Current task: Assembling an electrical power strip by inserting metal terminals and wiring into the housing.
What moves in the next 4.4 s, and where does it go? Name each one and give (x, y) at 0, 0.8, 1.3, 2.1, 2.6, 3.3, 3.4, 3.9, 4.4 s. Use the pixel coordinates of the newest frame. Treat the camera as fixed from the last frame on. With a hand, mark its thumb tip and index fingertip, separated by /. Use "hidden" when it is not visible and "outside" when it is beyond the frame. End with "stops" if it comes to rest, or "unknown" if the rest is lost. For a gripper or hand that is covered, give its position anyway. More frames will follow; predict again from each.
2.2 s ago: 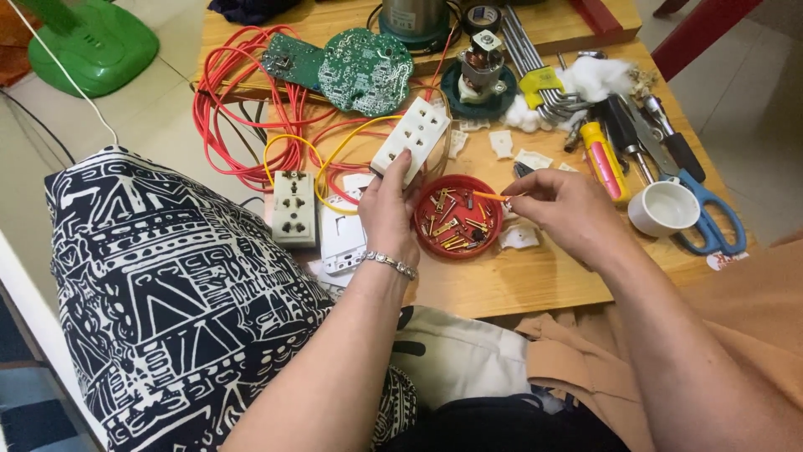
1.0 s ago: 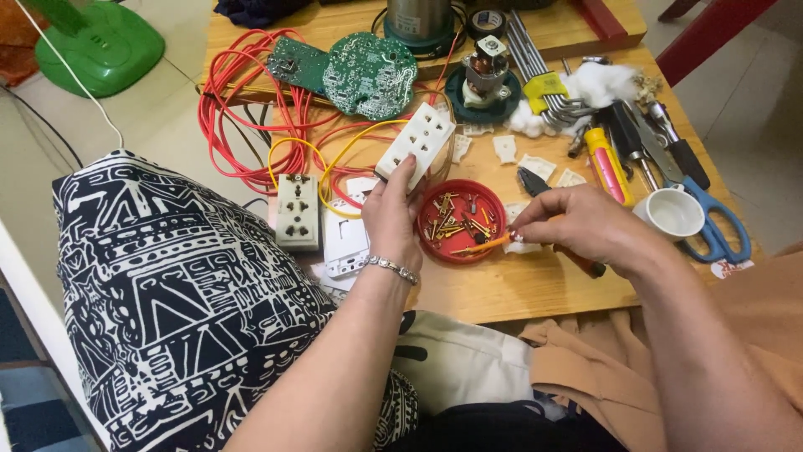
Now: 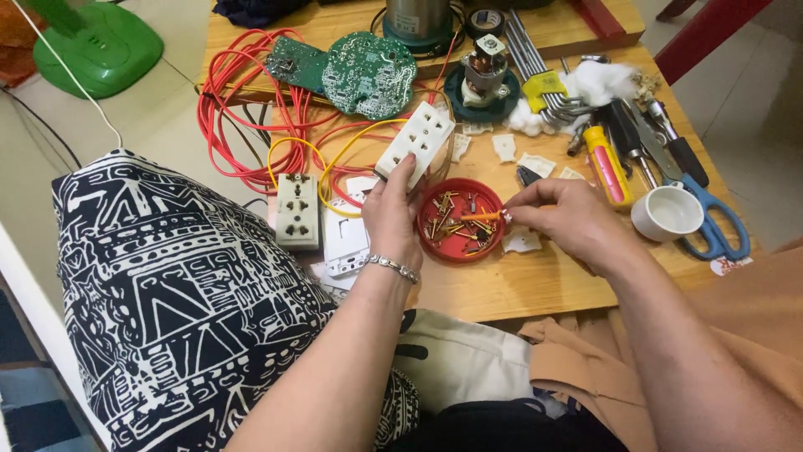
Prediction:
white power strip with black back: (415, 142) (418, 141) (417, 141) (416, 143) (417, 144) (442, 143) (448, 144) (463, 149) (468, 152)
small orange screwdriver: (491, 216) (498, 193) (497, 195) (490, 182) (472, 195) (500, 151) stops
left hand: (420, 152)/(409, 161) (420, 152)/(409, 160) (419, 152)/(407, 162) (421, 154)/(409, 165) (420, 154)/(412, 164) (450, 163)/(431, 166) (461, 165)/(443, 165) (479, 182)/(461, 174) (478, 185)/(459, 171)
right hand: (509, 219)/(514, 209) (522, 207)/(519, 189) (518, 199)/(515, 189) (493, 195)/(492, 190) (480, 210)/(476, 200) (484, 177)/(490, 168) (487, 176)/(492, 167) (484, 173)/(491, 168) (478, 174)/(487, 173)

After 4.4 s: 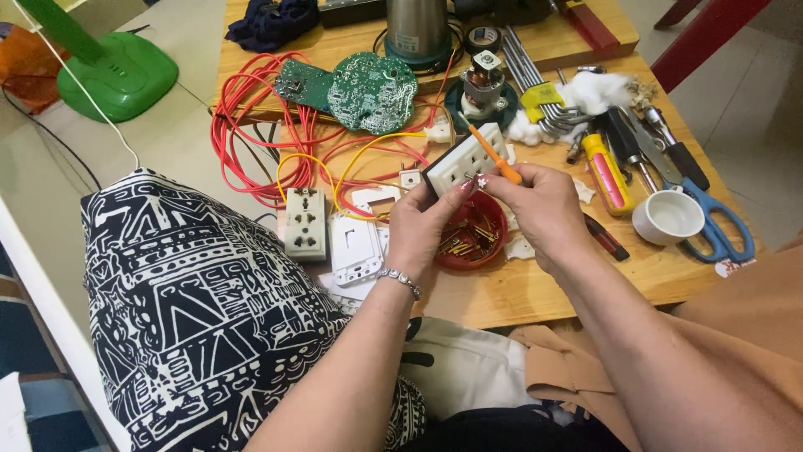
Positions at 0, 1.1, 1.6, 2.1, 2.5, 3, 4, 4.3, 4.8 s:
white power strip with black back: (464, 162) (410, 147) (415, 153) (419, 155) (422, 161) (426, 166) stops
small orange screwdriver: (496, 157) (464, 177) (467, 180) (469, 181) (473, 185) (476, 191) stops
left hand: (475, 193)/(457, 180) (411, 167)/(398, 169) (425, 172)/(408, 171) (429, 177)/(412, 173) (429, 187)/(413, 175) (432, 190)/(415, 179) stops
right hand: (475, 182)/(484, 181) (477, 188)/(474, 181) (479, 192)/(473, 178) (478, 194)/(476, 181) (480, 196)/(480, 187) (483, 208)/(490, 193) (481, 208)/(490, 203) (496, 194)/(493, 214) (490, 194)/(491, 220)

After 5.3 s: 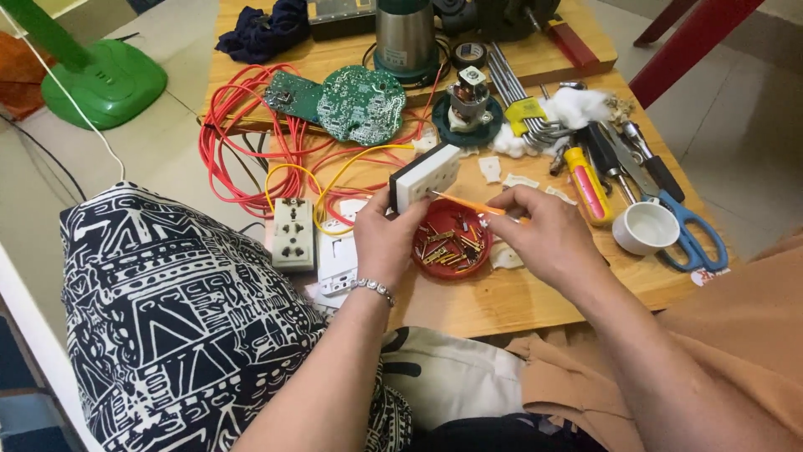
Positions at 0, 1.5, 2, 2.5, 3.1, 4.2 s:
white power strip with black back: (425, 176) (442, 188) stops
small orange screwdriver: (479, 207) (487, 225) (478, 221) (479, 218) (478, 219) (480, 224)
left hand: (430, 205)/(412, 189) (443, 217)/(427, 201) (442, 216)/(424, 197) (449, 218)/(425, 201) (439, 216)/(421, 195) (438, 216)/(423, 193)
right hand: (485, 221)/(494, 213) (493, 242)/(492, 227) (489, 232)/(486, 237) (493, 229)/(487, 232) (487, 229)/(484, 235) (483, 227)/(483, 248)

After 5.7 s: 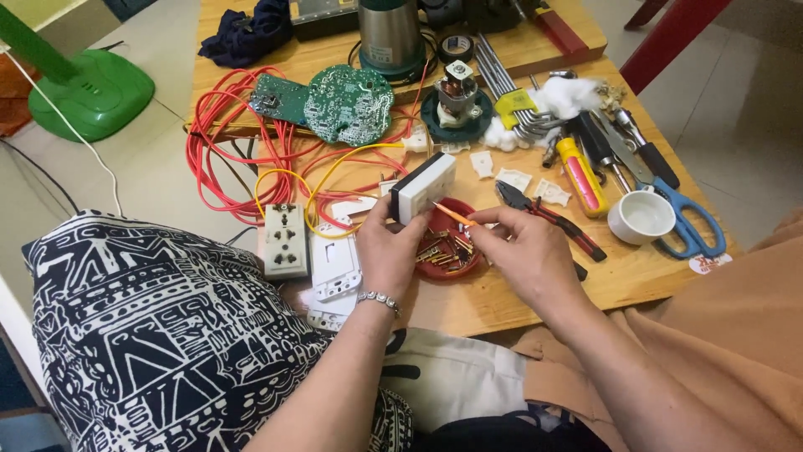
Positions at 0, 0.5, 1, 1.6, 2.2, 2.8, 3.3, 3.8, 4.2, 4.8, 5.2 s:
white power strip with black back: (424, 187) (431, 188) (428, 188) (440, 188) stops
small orange screwdriver: (469, 223) (472, 225) (477, 226) (487, 235) (485, 236) (475, 229) (475, 229) (477, 230) (477, 235) (477, 230) (480, 241)
left hand: (428, 220)/(408, 198) (431, 218)/(409, 195) (432, 217)/(410, 195) (435, 218)/(417, 193) (440, 218)/(420, 192) (438, 219)/(419, 203) (438, 221)/(422, 199) (435, 220)/(421, 196) (435, 219)/(418, 194) (443, 224)/(428, 198) (438, 222)/(424, 198)
right hand: (472, 234)/(473, 226) (478, 236)/(475, 230) (472, 240)/(475, 216) (489, 234)/(495, 236) (485, 230)/(487, 234) (475, 246)/(470, 221) (490, 238)/(476, 228) (489, 238)/(472, 227) (472, 242)/(468, 226) (485, 236)/(474, 224) (477, 228)/(468, 225)

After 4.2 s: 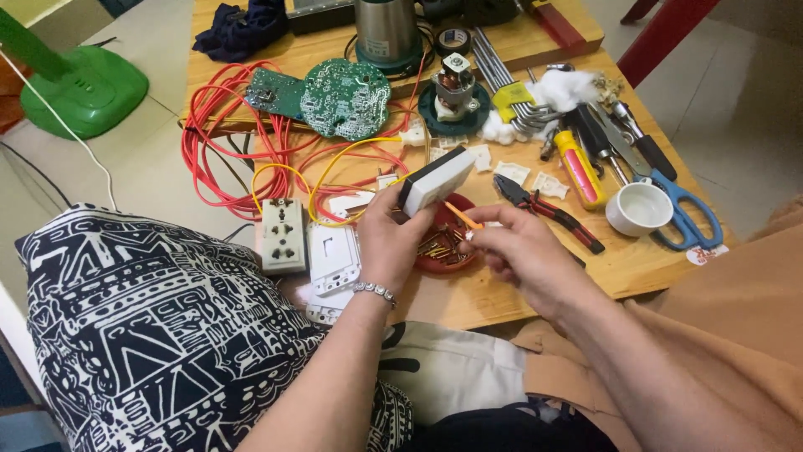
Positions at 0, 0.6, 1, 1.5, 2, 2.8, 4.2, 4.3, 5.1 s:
left hand: (433, 211)/(416, 186) (441, 216)/(426, 190) (436, 214)/(422, 190) (436, 212)/(414, 191) (438, 215)/(420, 191) (439, 214)/(418, 189) (435, 213)/(411, 179) (435, 215)/(414, 173) (439, 212)/(413, 161)

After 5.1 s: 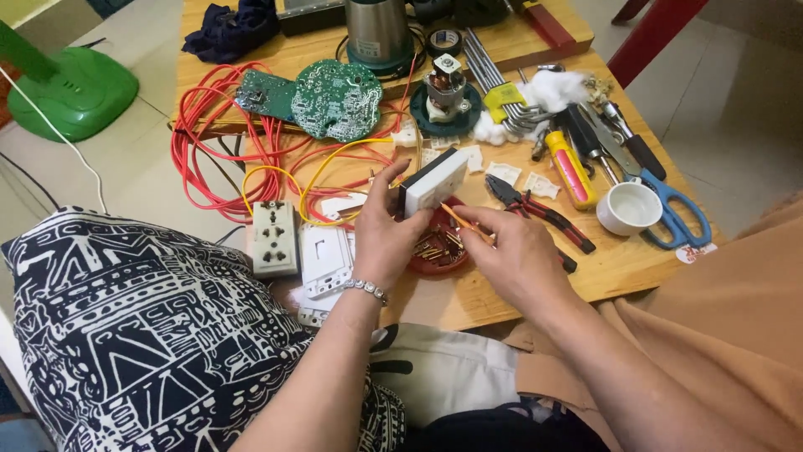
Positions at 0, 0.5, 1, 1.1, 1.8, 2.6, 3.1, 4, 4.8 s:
white power strip with black back: (433, 182) (442, 183) (442, 178) (441, 179) (433, 176) (441, 185) (435, 175) (465, 205) (402, 180)
small orange screwdriver: (469, 227) (471, 228) (475, 226) (478, 229) (472, 228) (476, 229) (474, 224) (515, 207) (481, 198)
left hand: (431, 212)/(405, 161) (435, 219)/(424, 171) (433, 216)/(423, 165) (433, 216)/(424, 166) (425, 213)/(410, 164) (431, 220)/(423, 169) (426, 210)/(411, 160) (468, 228)/(444, 182) (419, 199)/(390, 175)
right hand: (466, 236)/(456, 211) (474, 238)/(463, 216) (475, 219)/(494, 220) (478, 221)/(474, 219) (467, 221)/(455, 212) (481, 224)/(473, 223) (479, 215)/(470, 220) (510, 181)/(512, 206) (475, 211)/(475, 195)

